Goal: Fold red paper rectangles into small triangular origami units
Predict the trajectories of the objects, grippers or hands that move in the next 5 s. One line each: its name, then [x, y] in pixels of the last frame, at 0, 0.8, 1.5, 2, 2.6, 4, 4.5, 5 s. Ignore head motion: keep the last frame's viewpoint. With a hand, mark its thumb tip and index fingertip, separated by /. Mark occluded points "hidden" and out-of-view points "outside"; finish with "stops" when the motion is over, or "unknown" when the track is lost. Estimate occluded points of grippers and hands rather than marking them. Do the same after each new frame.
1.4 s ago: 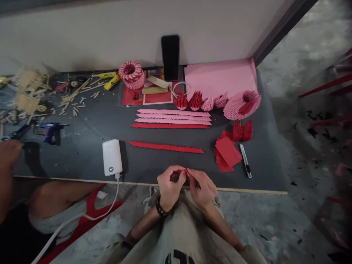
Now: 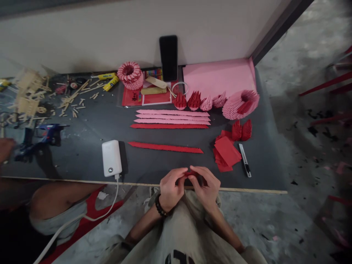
small folded red paper unit: [189, 173] [207, 169] [199, 166] [199, 166] [198, 164] [196, 157] hidden hidden
long red strip of nested origami units: [166, 147] [166, 147] [159, 153] [159, 153] [159, 153] [162, 149] [163, 152] [167, 144]
left hand: [184, 175]/[188, 171] [196, 157]/[200, 148] [192, 165]/[196, 165] [192, 163]/[197, 164] [192, 163]/[196, 162] [186, 164]/[194, 159] [198, 173]/[194, 152] [201, 161]/[199, 143]
right hand: [191, 176]/[191, 169] [209, 169]/[204, 169] [202, 168]/[200, 165] [203, 168]/[199, 164] [201, 165]/[196, 162] [204, 165]/[203, 160] [215, 164]/[217, 158] [226, 163]/[230, 149]

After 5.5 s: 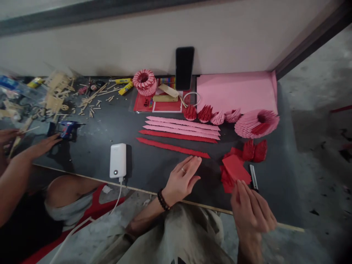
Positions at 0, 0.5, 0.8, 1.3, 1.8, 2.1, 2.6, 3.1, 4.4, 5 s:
red paper rectangle: [238, 170] [188, 181] [189, 183] [188, 181] [188, 180] [190, 181] [188, 186] [189, 185] [187, 181] [186, 180]
left hand: [200, 177]/[201, 159] [183, 185]/[183, 185] [183, 184]/[181, 186] [182, 181]/[181, 181] [181, 178]/[182, 178] [182, 180]/[182, 180] [180, 187]/[179, 189] [180, 185]/[180, 185] [182, 179]/[181, 181] [181, 179]/[178, 173]
right hand: [233, 190]/[238, 182] [197, 188]/[196, 186] [196, 186]/[198, 185] [196, 183]/[204, 178] [197, 179]/[203, 177] [198, 180]/[209, 172] [193, 184]/[212, 170] [186, 188]/[186, 188] stops

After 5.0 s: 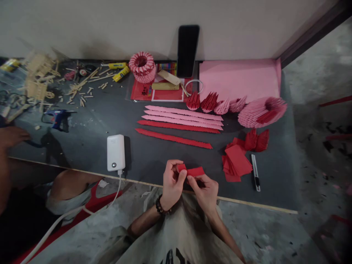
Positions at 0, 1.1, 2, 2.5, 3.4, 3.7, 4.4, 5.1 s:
red paper rectangle: [190, 171] [192, 174] [191, 175] [191, 180] [187, 174] [186, 174] [183, 176] [182, 176]
left hand: [186, 169]/[182, 164] [192, 177]/[191, 183] [185, 175]/[186, 176] [186, 179]/[190, 181] [186, 174]/[189, 178] [188, 174]/[188, 174] [184, 172]/[186, 176] [187, 174]/[188, 176]
right hand: [189, 178]/[189, 180] [199, 179]/[197, 179] [189, 176]/[191, 172] [197, 178]/[196, 180] [191, 178]/[190, 179] [192, 177]/[190, 179] [192, 184]/[186, 180] [190, 178]/[189, 179]

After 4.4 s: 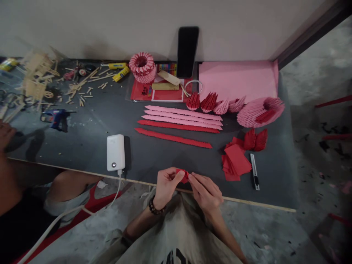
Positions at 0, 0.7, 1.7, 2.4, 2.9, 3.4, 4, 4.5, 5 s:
red paper rectangle: [183, 175] [182, 175] [184, 170] [185, 175] [190, 178] stops
left hand: [184, 171]/[186, 175] [187, 173]/[188, 175] [185, 171]/[186, 174] [190, 177]/[187, 178] [189, 175]/[191, 173] [190, 174]/[191, 175] [190, 175]/[190, 177] [188, 177]/[189, 175] [186, 178]/[188, 177]
right hand: [192, 183]/[186, 179] [189, 177]/[189, 178] [191, 177]/[189, 176] [192, 179]/[190, 179] [189, 184]/[190, 185] unknown

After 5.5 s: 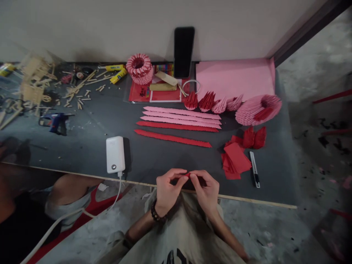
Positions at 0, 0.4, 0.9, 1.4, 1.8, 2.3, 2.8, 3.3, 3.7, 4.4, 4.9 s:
long red strip of nested origami units: [173, 139] [173, 139] [173, 139] [173, 139] [173, 139] [173, 139] [173, 139] [173, 139] [173, 139] [168, 144] [162, 152]
red paper rectangle: [188, 175] [188, 173] [190, 174] [190, 175] [192, 176] [190, 174] [190, 178] [192, 180] [196, 174] [204, 173] [203, 167]
left hand: [187, 176]/[187, 173] [188, 174]/[189, 173] [190, 175]/[190, 175] [190, 176]/[190, 175] [191, 177]/[191, 177] [187, 177]/[190, 175] [191, 181]/[188, 177] [190, 178]/[190, 180] [192, 175]/[194, 180] [202, 155]/[207, 156] [196, 164]/[200, 165]
right hand: [192, 176]/[190, 176] [192, 174]/[191, 174] [194, 175]/[193, 173] [195, 184]/[189, 182] [193, 177]/[193, 173] [194, 177]/[193, 174] [193, 186]/[190, 182] [196, 181]/[195, 180] [204, 178]/[197, 172] [209, 175]/[204, 175] [207, 171]/[204, 167]

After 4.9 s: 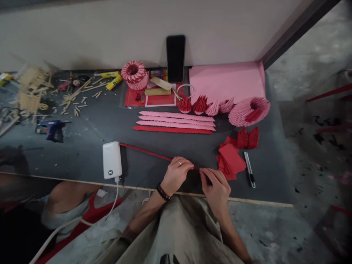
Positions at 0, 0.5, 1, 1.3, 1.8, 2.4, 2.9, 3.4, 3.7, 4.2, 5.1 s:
long red strip of nested origami units: [157, 155] [157, 155] [158, 155] [157, 155] [158, 155] [158, 155] [158, 156] [158, 155] [158, 156] [158, 155] [161, 149]
left hand: [192, 166]/[196, 167] [192, 167]/[196, 167] [190, 167]/[195, 167] [190, 166]/[194, 166] [190, 167]/[196, 166] [189, 167]/[196, 164] [189, 166]/[195, 163] [189, 166]/[195, 162] [189, 165]/[195, 161] [189, 166]/[195, 162] [186, 170]/[191, 157]
right hand: [203, 173]/[200, 169] [201, 172]/[196, 168] [202, 173]/[196, 167] [201, 172]/[195, 167] [201, 170]/[197, 167] [201, 170]/[197, 169] [200, 169]/[196, 165] [200, 170]/[201, 173] [200, 170]/[201, 175] [200, 170]/[202, 177] [230, 172]/[236, 161]

